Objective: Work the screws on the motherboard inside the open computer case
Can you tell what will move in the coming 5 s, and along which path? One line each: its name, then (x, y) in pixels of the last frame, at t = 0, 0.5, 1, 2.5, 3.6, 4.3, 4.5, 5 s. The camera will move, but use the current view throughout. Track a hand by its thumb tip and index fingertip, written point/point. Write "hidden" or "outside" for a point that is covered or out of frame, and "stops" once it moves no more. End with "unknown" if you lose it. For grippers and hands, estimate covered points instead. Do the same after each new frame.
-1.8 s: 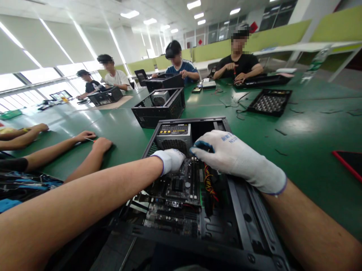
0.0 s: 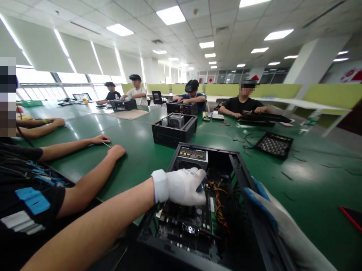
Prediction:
black computer case with dark motherboard: (204, 205) (165, 186) hidden (94, 147) stops
black computer case with dark blue fan: (175, 129) (175, 129) (175, 129) (187, 170) (202, 215) (207, 219) (210, 219) (209, 215)
dark blue CPU cooler fan: hidden hidden hidden (176, 159) (176, 159) (186, 185) (193, 182) (211, 179)
left hand: (204, 197)/(202, 186) (133, 155)/(142, 154) (167, 211)/(172, 207) (169, 195)/(168, 194) (193, 237)/(188, 239) (192, 234)/(187, 236) stops
right hand: (246, 184)/(248, 173) (203, 166)/(203, 159) unknown

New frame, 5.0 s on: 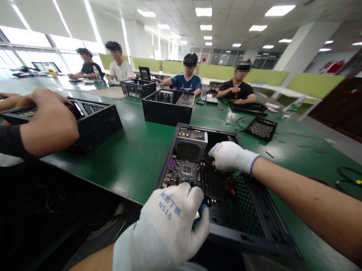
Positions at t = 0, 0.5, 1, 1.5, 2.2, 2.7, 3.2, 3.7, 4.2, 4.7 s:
black computer case with dark blue fan: (214, 190) (214, 189) (215, 191) (204, 195) stops
dark blue CPU cooler fan: (212, 159) (211, 155) (217, 154) (223, 155) hidden hidden hidden hidden hidden hidden
left hand: (202, 206)/(197, 208) (200, 206)/(196, 209) (204, 208)/(200, 202) (193, 175)/(193, 166) (187, 174)/(190, 167) (187, 172)/(191, 167) (188, 173)/(190, 167) (187, 171)/(191, 167) (187, 176)/(192, 167) (187, 172)/(191, 165)
right hand: (216, 162)/(215, 161) (209, 153)/(210, 152) (214, 148)/(218, 153) (218, 150)/(219, 154) (219, 153)/(220, 154) stops

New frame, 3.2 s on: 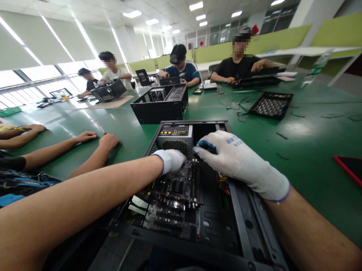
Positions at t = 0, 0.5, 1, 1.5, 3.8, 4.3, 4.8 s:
large black computer case with red card: (160, 104) (160, 104) (160, 104) (160, 104) (158, 106) (162, 106) (162, 115)
left hand: (179, 172)/(183, 165) (177, 171)/(183, 165) (177, 176)/(185, 165) (177, 172)/(184, 163) (156, 191)/(159, 189) (129, 167)/(131, 162) (116, 159)/(123, 157)
right hand: (196, 148)/(200, 149) (195, 149)/(200, 151) (195, 149)/(200, 152) (195, 150)/(199, 151) (149, 124)/(156, 112) (161, 109)/(164, 101) (163, 115)/(165, 110)

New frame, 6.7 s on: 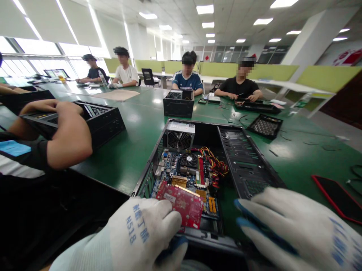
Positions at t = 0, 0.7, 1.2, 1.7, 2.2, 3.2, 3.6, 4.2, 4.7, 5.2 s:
black CPU cooler fan: (189, 160) (191, 159) (200, 147) stops
left hand: (178, 234)/(172, 235) (189, 199)/(180, 202) (186, 179)/(184, 175) (187, 171)/(189, 165) (187, 171)/(191, 161) (186, 171)/(188, 163) stops
right hand: (247, 220)/(235, 205) (193, 168)/(196, 156) (199, 155)/(204, 148) (201, 153)/(203, 148) stops

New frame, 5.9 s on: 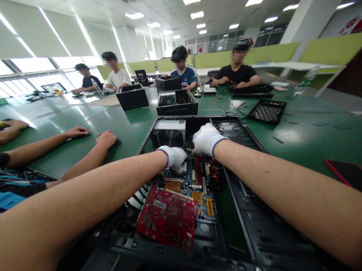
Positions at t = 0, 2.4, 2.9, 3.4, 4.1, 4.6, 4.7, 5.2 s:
large black computer case with red card: (199, 189) (88, 157) (62, 132) stops
black computer case with green motherboard: (177, 103) (177, 103) (172, 105) (174, 108) (178, 147) (186, 179) (187, 183) (189, 195)
right hand: (195, 151)/(197, 145) (144, 126)/(149, 127) (172, 118)/(178, 109) (176, 113)/(181, 108) (182, 169)/(194, 165) (200, 226)/(205, 218) (206, 242)/(208, 230) (197, 208)/(205, 201)

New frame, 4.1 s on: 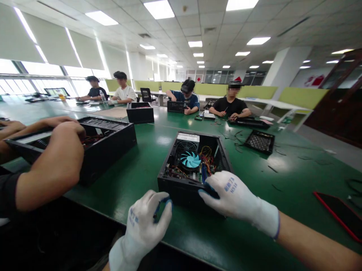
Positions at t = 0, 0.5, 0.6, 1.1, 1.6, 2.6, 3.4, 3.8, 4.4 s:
black computer case with green motherboard: (195, 170) (210, 202) (213, 207) (216, 218) (220, 223) (219, 223) (220, 221) (221, 221) (209, 223)
turquoise CPU cooler fan: (191, 160) (191, 160) (191, 160) (191, 160) (197, 190) (206, 190) (218, 175) (220, 176) (225, 175)
left hand: (169, 202)/(168, 196) (201, 225)/(188, 234) (204, 238)/(191, 248) (208, 265)/outside (209, 260)/outside (210, 262)/outside (210, 261)/outside (209, 259)/(203, 266) (195, 202)/(200, 192)
right hand: (200, 191)/(209, 188) (226, 250)/(229, 242) (235, 267)/(234, 256) (221, 232)/(225, 226) (207, 201)/(206, 203) (210, 206)/(213, 205) (224, 180)/(225, 182) (220, 182)/(227, 179) (218, 177)/(224, 175)

